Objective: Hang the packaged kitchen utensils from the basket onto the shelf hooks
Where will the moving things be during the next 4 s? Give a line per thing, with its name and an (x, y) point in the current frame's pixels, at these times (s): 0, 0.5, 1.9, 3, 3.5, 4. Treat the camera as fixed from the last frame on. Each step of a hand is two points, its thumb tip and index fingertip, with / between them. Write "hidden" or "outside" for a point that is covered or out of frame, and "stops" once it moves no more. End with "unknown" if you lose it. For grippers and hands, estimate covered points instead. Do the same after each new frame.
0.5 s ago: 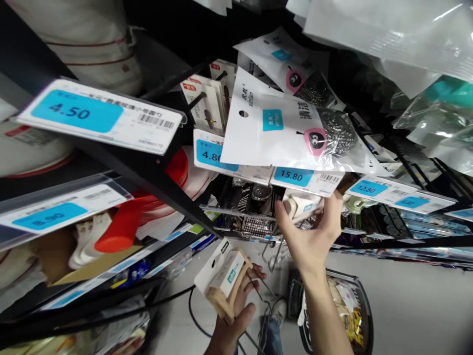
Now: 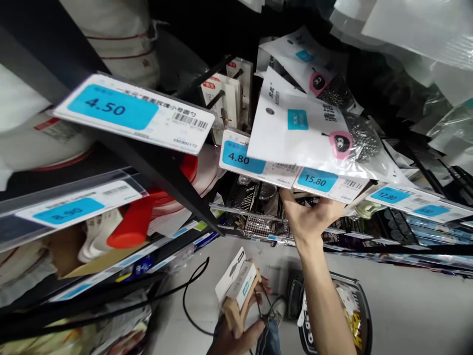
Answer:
wooden item pack with white header card: (244, 275) (254, 271) hidden hidden hidden hidden

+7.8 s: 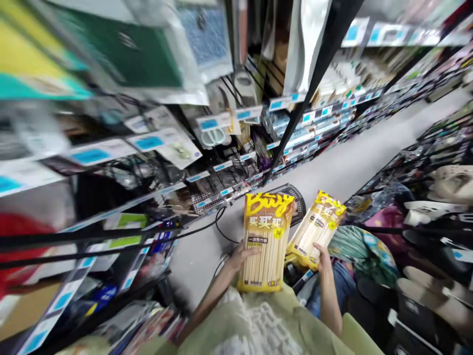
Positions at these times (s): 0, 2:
yellow bag of bamboo chopsticks: (316, 232) (284, 309)
yellow bag of bamboo chopsticks: (265, 243) (225, 283)
left hand: (260, 251)/(260, 244) (210, 302)/(218, 273)
right hand: (314, 246)/(315, 238) (273, 282)/(278, 254)

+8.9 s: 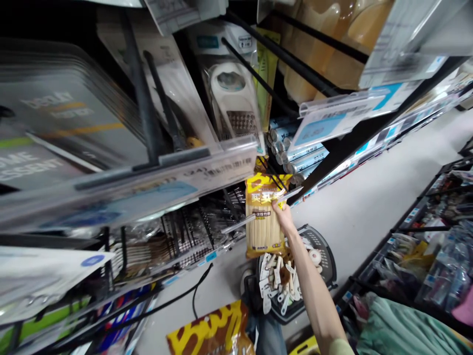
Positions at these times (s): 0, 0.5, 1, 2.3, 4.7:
yellow bag of bamboo chopsticks: (266, 212) (261, 193) (257, 173) (257, 173) hidden
yellow bag of bamboo chopsticks: hidden hidden (268, 313) (274, 220) (254, 190)

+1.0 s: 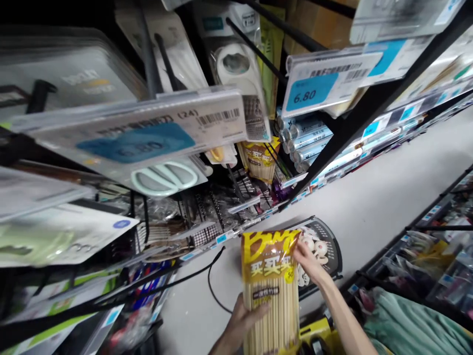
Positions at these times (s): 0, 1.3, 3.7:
yellow bag of bamboo chopsticks: (271, 293) (280, 209) (261, 180)
left hand: (268, 289)/(268, 281) (277, 175)/(272, 177) (308, 292)/(307, 281)
right hand: (291, 250)/(285, 241) (291, 182)/(289, 191) unknown

